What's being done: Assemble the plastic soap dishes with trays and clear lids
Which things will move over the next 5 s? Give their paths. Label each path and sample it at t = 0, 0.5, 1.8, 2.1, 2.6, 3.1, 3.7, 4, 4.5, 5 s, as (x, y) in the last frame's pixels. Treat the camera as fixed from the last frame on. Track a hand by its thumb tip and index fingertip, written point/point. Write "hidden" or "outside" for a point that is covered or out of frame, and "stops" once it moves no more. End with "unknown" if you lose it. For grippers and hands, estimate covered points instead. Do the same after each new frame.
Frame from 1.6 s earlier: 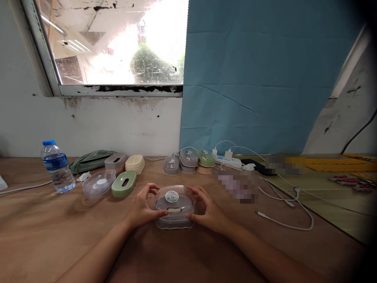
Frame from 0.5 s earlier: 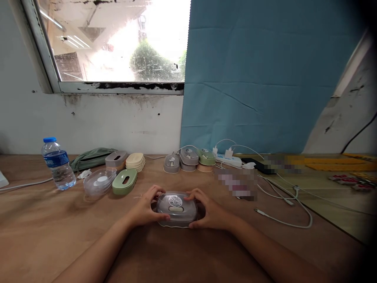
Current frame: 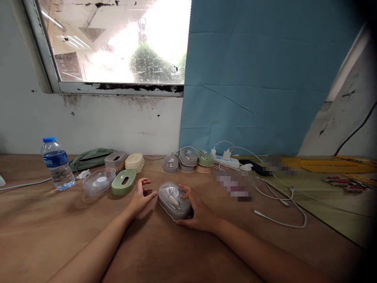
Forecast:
gray soap dish with cream tray: (174, 204) (165, 165) (169, 160) (169, 160) (172, 159) stops
clear lid with sticker: (174, 198) (166, 161) (169, 155) stops
green slotted soap dish: (124, 182) (124, 182) (124, 182) (124, 182) (126, 178) (128, 179) (171, 201) (174, 205) (174, 204) (183, 195)
left hand: (156, 192)/(148, 181) (142, 184)/(137, 182) (145, 188)/(142, 183) (144, 188)/(144, 185) (130, 188)/(131, 184) (133, 189)/(136, 185) (157, 209)/(161, 205) (139, 182)/(142, 178) (136, 167)/(138, 162) (139, 175)/(141, 173)
right hand: (181, 225)/(180, 199) (164, 176)/(169, 165) (167, 168)/(167, 155) (166, 169)/(167, 155) (172, 206)/(168, 203) (191, 207)/(192, 209) (188, 216)/(181, 197) (186, 226)/(179, 209) (187, 227)/(179, 208) (193, 214)/(188, 200)

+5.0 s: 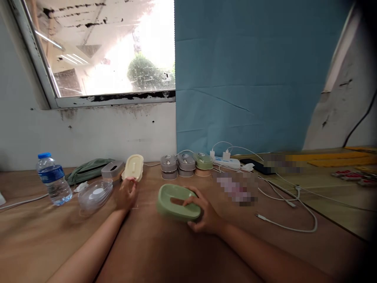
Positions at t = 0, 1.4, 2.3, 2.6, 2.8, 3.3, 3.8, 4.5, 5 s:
green slotted soap dish: (178, 203) (171, 212) (170, 214) (170, 212) (169, 211) (167, 219) stops
cream plastic tray: (133, 168) (170, 230) (167, 230) (167, 229) (167, 229) (165, 235) (163, 237) hidden hidden
clear lid with sticker: (95, 194) (95, 194) (95, 194) (94, 194) (94, 191) (117, 179) (161, 191) (168, 208) (166, 214)
left hand: (134, 184)/(136, 182) (158, 234)/(158, 200) (104, 189)/(105, 183) (101, 185)/(101, 179) (101, 183)/(100, 177) (114, 186)/(110, 184) (144, 195)/(140, 194) (163, 227)/(161, 200) (149, 213)/(149, 195)
right hand: (189, 224)/(183, 208) (186, 232)/(178, 201) (183, 234)/(177, 207) (182, 231)/(178, 205) (181, 230)/(178, 205) (183, 241)/(177, 216) (179, 221)/(179, 204) (171, 233)/(179, 193) (175, 232)/(171, 205)

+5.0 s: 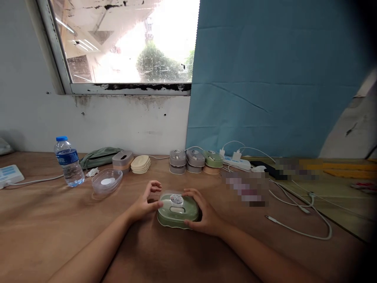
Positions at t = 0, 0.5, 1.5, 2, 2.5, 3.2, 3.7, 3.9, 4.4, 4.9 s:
green slotted soap dish: (178, 212) (175, 213) (158, 174) (161, 162) stops
clear lid with sticker: (178, 205) (175, 207) (157, 170) (162, 158) stops
cream plastic tray: (140, 161) (140, 161) (140, 161) (141, 158) (166, 165) (186, 203) stops
gray slotted soap dish: (123, 158) (123, 158) (123, 158) (123, 158) (123, 158) (128, 156) (124, 152) (150, 147) (184, 201) (185, 206)
left hand: (162, 203)/(161, 186) (163, 226)/(169, 205) (140, 168)/(143, 163) (142, 164)/(144, 163) (161, 179)/(163, 179) (135, 161)/(132, 157) (129, 155)/(128, 151) (147, 160)/(146, 154) (170, 211)/(176, 204) (159, 190)/(163, 189)
right hand: (186, 223)/(183, 198) (188, 229)/(177, 201) (157, 187)/(154, 176) (158, 176)/(157, 162) (188, 199)/(181, 181) (206, 215)/(195, 215) (207, 215)/(193, 207) (208, 212)/(200, 193) (205, 219)/(196, 200) (203, 217)/(197, 207)

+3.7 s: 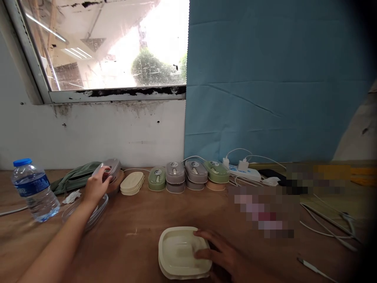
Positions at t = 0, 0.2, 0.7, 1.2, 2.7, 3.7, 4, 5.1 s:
gray slotted soap dish: (108, 171) (138, 165) (184, 245) (185, 252) stops
clear lid with sticker: (87, 211) (87, 211) (87, 211) (87, 211) (165, 200) (187, 238) (185, 245) (186, 245)
left hand: (112, 176)/(112, 170) (131, 187)/(130, 179) (163, 268)/(171, 257) (148, 231)/(154, 230) (147, 218)/(136, 213) (157, 252)/(158, 213) (166, 274)/(173, 240) (167, 272)/(174, 241)
right hand: (217, 272)/(196, 259) (219, 265)/(205, 237) (215, 279)/(200, 243) (213, 277)/(202, 254) outside/(201, 253) (207, 262)/(194, 215) (204, 276)/(184, 231) outside/(181, 233)

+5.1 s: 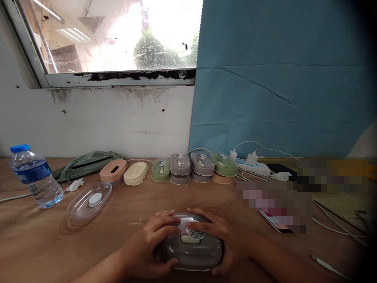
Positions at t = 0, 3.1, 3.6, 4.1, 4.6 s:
gray slotted soap dish: (193, 244) (178, 223) (178, 222) (178, 220) (180, 212)
clear lid with sticker: (193, 237) (178, 216) (178, 215) (178, 214) (181, 206)
left hand: (173, 263)/(181, 233) (163, 244)/(169, 245) (161, 241)/(166, 243) (162, 240)/(168, 243) (174, 235)/(176, 230)

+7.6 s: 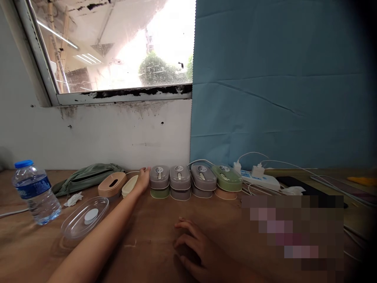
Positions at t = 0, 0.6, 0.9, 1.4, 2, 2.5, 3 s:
cream plastic tray: (130, 185) (135, 183) (128, 177) (180, 238) (170, 245) stops
left hand: (150, 167)/(150, 167) (135, 191)/(139, 187) (130, 188)/(132, 186) (159, 256)/(167, 260) (144, 214)/(143, 215) (108, 196)/(113, 189) unknown
right hand: (188, 260)/(177, 251) (188, 257)/(178, 256) (187, 250)/(179, 248) (196, 246)/(195, 246) (190, 274)/(178, 249) (190, 281)/(176, 250) (187, 271)/(179, 229)

